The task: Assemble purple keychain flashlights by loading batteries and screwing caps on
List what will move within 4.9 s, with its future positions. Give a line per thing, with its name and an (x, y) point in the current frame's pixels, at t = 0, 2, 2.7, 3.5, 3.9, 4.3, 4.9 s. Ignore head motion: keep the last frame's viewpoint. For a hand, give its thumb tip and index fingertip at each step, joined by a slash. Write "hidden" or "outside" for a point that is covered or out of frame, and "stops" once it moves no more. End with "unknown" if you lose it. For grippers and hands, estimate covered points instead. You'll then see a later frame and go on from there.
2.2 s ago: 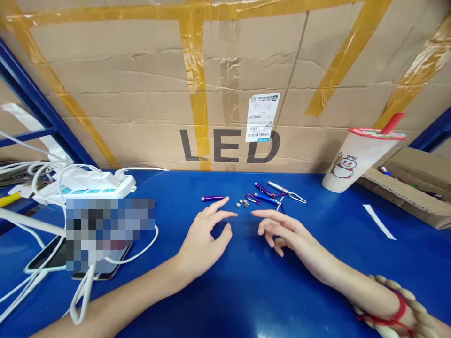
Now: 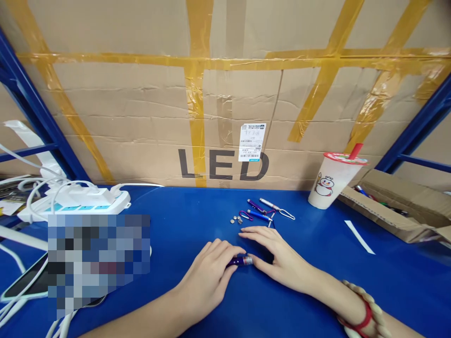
right hand: (251, 256)/(240, 236) (252, 255)/(243, 251) (251, 253)/(242, 250) (248, 259)/(238, 253) (246, 258)/(238, 253) (243, 256)/(239, 253) (234, 245)/(225, 223)

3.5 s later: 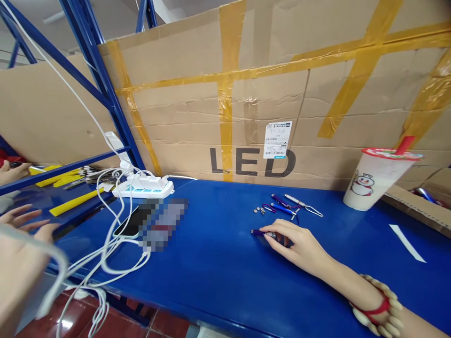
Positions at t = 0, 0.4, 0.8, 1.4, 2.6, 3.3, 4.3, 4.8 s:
purple flashlight body: (262, 233) (264, 231) (264, 236) (257, 239) (259, 239) (254, 231) stops
silver button battery: (254, 211) (254, 211) (254, 211) hidden hidden hidden (257, 228) (256, 231)
right hand: (267, 236)/(259, 232) (266, 235)/(259, 231) (262, 231)/(260, 232) (256, 227)/(249, 210) (247, 219)/(242, 202) (258, 221)/(254, 220) (261, 229)/(258, 227) (260, 233)/(257, 231)

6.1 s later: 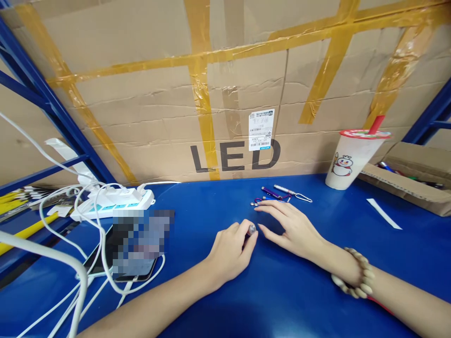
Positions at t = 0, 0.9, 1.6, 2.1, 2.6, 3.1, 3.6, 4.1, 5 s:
purple flashlight body: (249, 233) (251, 239) (251, 238) (251, 239) (252, 242) (252, 244) (251, 239) stops
left hand: (254, 230)/(253, 236) (255, 236)/(255, 240) (256, 237)/(255, 241) (255, 238)/(255, 242) (256, 239)/(255, 243) (256, 239)/(255, 246) (257, 236)/(255, 242) stops
right hand: (261, 224)/(256, 210) (257, 232)/(249, 206) (264, 219)/(255, 204) (263, 224)/(257, 212) (257, 232)/(252, 222) (257, 234)/(255, 225) (258, 232)/(259, 230) (265, 230)/(260, 227) (262, 240)/(256, 236)

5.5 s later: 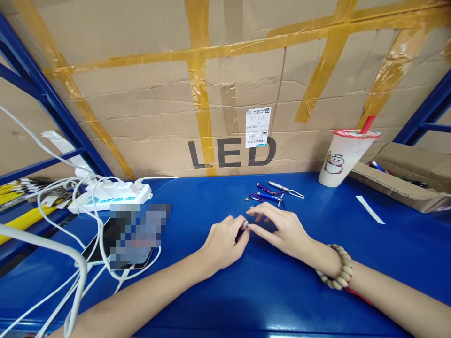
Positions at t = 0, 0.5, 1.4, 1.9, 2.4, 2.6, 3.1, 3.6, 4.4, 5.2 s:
silver button battery: (247, 199) (247, 199) hidden hidden hidden hidden hidden (250, 216) (249, 228) hidden
right hand: (251, 225)/(248, 215) (250, 222)/(249, 208) (249, 229)/(239, 202) (249, 229)/(238, 208) (247, 229)/(244, 225) (248, 228)/(247, 229) (250, 227)/(249, 227) (252, 218)/(249, 216) (252, 232)/(249, 232) (251, 226)/(243, 220)

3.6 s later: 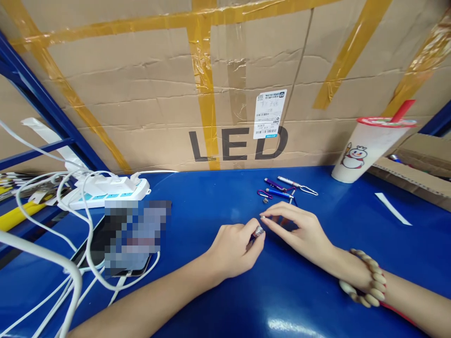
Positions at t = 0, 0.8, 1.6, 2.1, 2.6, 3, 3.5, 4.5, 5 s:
purple flashlight body: (254, 236) (255, 236) (256, 237) (259, 236) (259, 239) (256, 236) (273, 295) outside (279, 334)
silver button battery: (261, 217) (261, 231) hidden hidden hidden hidden hidden hidden hidden
left hand: (259, 233)/(254, 241) (260, 236)/(257, 241) (261, 236)/(260, 239) (263, 235)/(261, 240) (264, 238)/(260, 245) (261, 234)/(257, 241) (288, 300)/(269, 295) outside/(258, 323) outside/(257, 317)
right hand: (266, 220)/(262, 217) (266, 237)/(263, 237) (265, 230)/(254, 222) (264, 219)/(255, 218) (263, 217)/(256, 204) (263, 216)/(254, 204) (216, 221)/(207, 213) (109, 251)/(105, 226) (106, 255)/(103, 234)

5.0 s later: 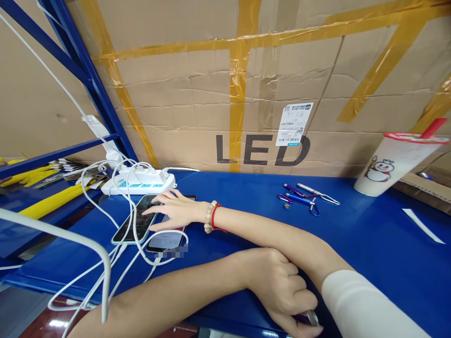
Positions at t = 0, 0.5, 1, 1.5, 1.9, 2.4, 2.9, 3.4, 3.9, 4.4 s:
purple flashlight body: (307, 316) (303, 307) (283, 231) (278, 218) (285, 220) (288, 226) (290, 227) (289, 229) (285, 222) (288, 226)
silver flashlight end cap: (287, 206) (287, 206) (291, 209) (297, 213) (304, 217) (301, 224) (302, 227) (296, 230) (292, 222) (298, 227)
left hand: outside/(287, 299) (317, 317)/(284, 293) (295, 231)/(285, 241) (284, 218)/(283, 228) (285, 222)/(288, 223) (289, 227)/(292, 229) (293, 229)/(293, 226) (292, 231)/(298, 227) (284, 224)/(292, 221) (287, 227)/(294, 230)
right hand: (148, 232)/(143, 215) (169, 212)/(160, 194) (288, 201)/(280, 197) (291, 208)/(287, 212) (307, 212)/(308, 217) (302, 220)/(305, 224) (301, 225)/(304, 227) (295, 231)/(305, 235) (296, 222)/(298, 224) (306, 229)/(299, 227)

